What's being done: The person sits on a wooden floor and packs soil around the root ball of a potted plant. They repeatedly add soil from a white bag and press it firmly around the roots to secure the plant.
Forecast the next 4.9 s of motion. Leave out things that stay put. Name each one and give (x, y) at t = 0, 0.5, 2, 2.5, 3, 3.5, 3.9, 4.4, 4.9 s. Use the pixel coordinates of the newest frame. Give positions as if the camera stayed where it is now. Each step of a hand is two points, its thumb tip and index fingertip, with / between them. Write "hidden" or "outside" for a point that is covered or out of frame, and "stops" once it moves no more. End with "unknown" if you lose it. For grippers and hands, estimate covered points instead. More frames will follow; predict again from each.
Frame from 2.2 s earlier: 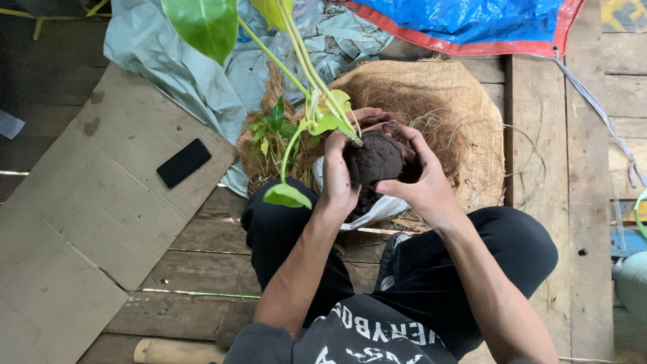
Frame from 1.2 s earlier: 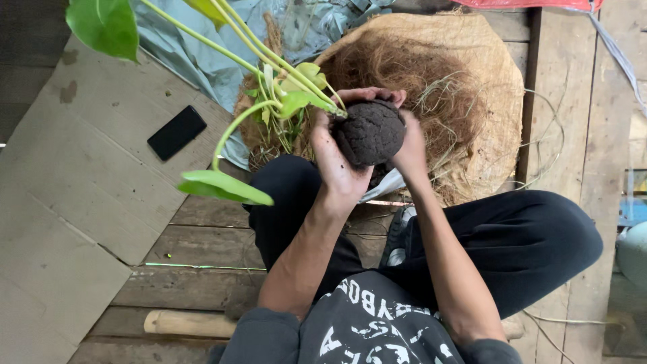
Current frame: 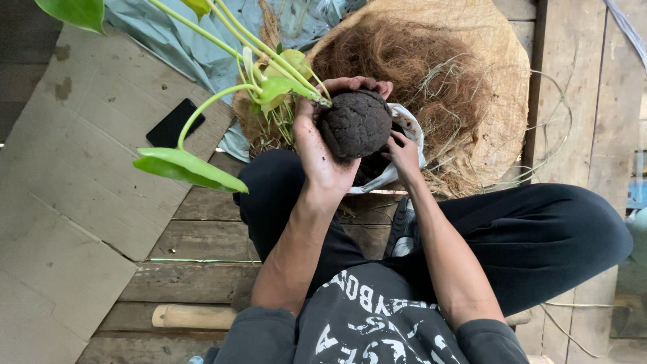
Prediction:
left hand: (306, 86)/(352, 88) (308, 88)/(353, 93) (301, 87)/(347, 90) (304, 85)/(348, 88) (307, 87)/(348, 89) (304, 89)/(347, 91) (302, 88)/(346, 90) (312, 90)/(346, 91) (318, 92)/(348, 91)
right hand: (382, 129)/(381, 123) (387, 122)/(379, 121) (351, 159)/(357, 146) (381, 126)/(379, 115) (375, 133)/(379, 121) (376, 132)/(377, 121) (381, 129)/(380, 122) (369, 141)/(371, 135) (372, 153)/(382, 140)

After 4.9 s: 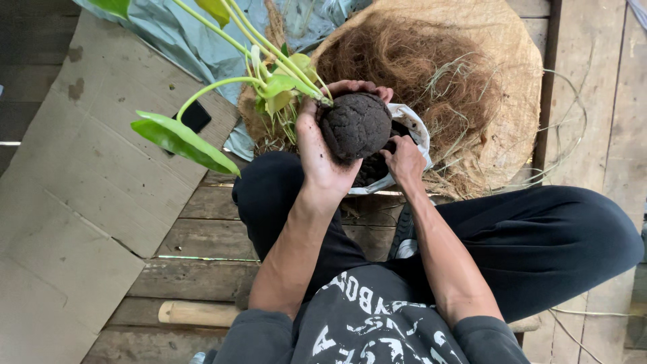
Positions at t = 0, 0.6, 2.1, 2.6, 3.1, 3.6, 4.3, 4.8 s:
left hand: (323, 90)/(352, 89) (315, 86)/(351, 88) (317, 84)/(350, 85) (315, 84)/(351, 84) (309, 81)/(345, 85) (313, 82)/(342, 86) stops
right hand: (378, 151)/(388, 138) (375, 151)/(384, 136) (375, 138)/(378, 131) (376, 134)/(380, 128) (374, 139)/(380, 133) (377, 138)/(383, 135) (376, 144)/(381, 138) (376, 138)/(384, 125)

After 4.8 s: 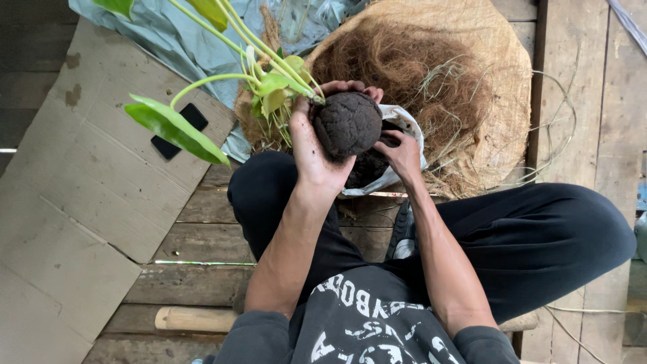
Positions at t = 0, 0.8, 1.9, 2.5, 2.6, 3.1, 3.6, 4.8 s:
leafy plant with soil root ball: (347, 123) (347, 128) (376, 132) (361, 134) (361, 137) (364, 138) (365, 136) (370, 138)
small clump of dark soil: hidden (388, 141) (458, 94) (420, 96) (419, 90) (425, 92) (449, 96) (430, 104)
left hand: (310, 90)/(340, 89) (315, 88)/(342, 93) (345, 89)/(380, 98) (330, 93)/(360, 100) (328, 94)/(360, 103) (330, 91)/(364, 104) (333, 91)/(363, 101) (339, 94)/(369, 104)
right hand: (372, 143)/(381, 130) (372, 147)/(377, 135) (474, 72)/(452, 72) (426, 77)/(410, 79) (432, 76)/(413, 75) (440, 78)/(420, 70) (455, 67)/(427, 81) (430, 115)/(418, 92)

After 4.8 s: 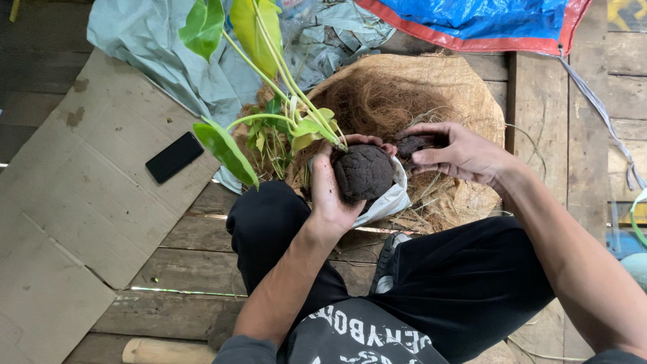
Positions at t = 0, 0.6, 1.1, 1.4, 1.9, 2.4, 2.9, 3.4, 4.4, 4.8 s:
leafy plant with soil root ball: (363, 172) (362, 171) (358, 168) (359, 168) (359, 169) (359, 168) (359, 167) (364, 167) (374, 163) (373, 167)
small clump of dark soil: (416, 147) (422, 135) (410, 143) (409, 144) (408, 149) (406, 149) (405, 147) (420, 140) hidden hidden
right hand: (416, 156)/(405, 137) (425, 122)/(416, 140) (413, 142)/(401, 131) (411, 151)/(402, 135) (409, 147)/(402, 142) (408, 141)/(400, 137) (409, 144)/(399, 133) (424, 134)/(414, 127) (400, 169)/(403, 137) (397, 181)/(399, 154)

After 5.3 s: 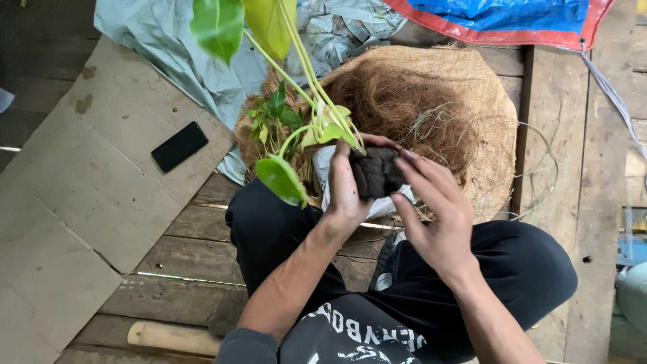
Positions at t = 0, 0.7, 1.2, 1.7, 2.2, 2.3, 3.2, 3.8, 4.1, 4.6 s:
leafy plant with soil root ball: (377, 172) (392, 155) (390, 157) (384, 158) (382, 157) (385, 153) (386, 158) (387, 168) (390, 170) (392, 159)
left hand: (344, 136)/(376, 145) (363, 110)/(395, 125) (365, 115)/(391, 127) (362, 118)/(385, 127) (360, 113)/(387, 124) (364, 111)/(390, 124) (372, 114)/(397, 130) (370, 119)/(397, 135) (378, 124)/(403, 139) (378, 112)/(401, 125)
right hand: (391, 198)/(401, 161) (403, 185)/(404, 143) (403, 193)/(402, 150) (402, 193)/(398, 148) (401, 193)/(395, 152) (402, 192)/(396, 151) (413, 186)/(402, 163) (416, 193)/(401, 169) (422, 198)/(409, 174) (422, 187)/(409, 164)

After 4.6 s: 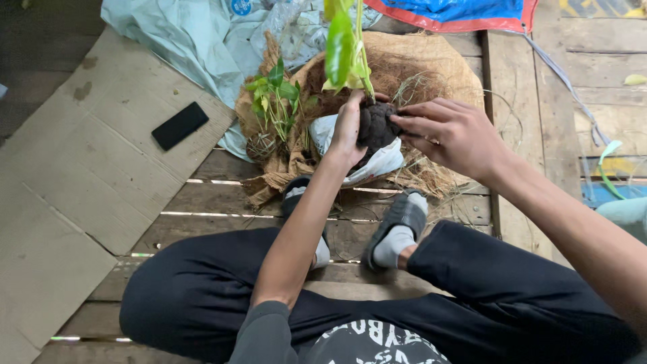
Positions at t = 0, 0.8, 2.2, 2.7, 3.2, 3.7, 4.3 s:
leafy plant with soil root ball: (378, 125) (380, 128) (389, 137) (355, 138) (340, 141) (350, 124) (342, 125)
left hand: (360, 86)/(383, 97) (368, 92)/(391, 101) (375, 100)/(393, 109) (343, 106)/(361, 116) (324, 117)/(343, 124) (329, 98)/(351, 102) (324, 95)/(342, 102)
right hand: (409, 142)/(395, 120) (407, 147)/(399, 122) (415, 152)/(411, 128) (387, 162)/(372, 130) (370, 159)/(351, 129) (383, 131)/(361, 110) (370, 139)/(361, 111)

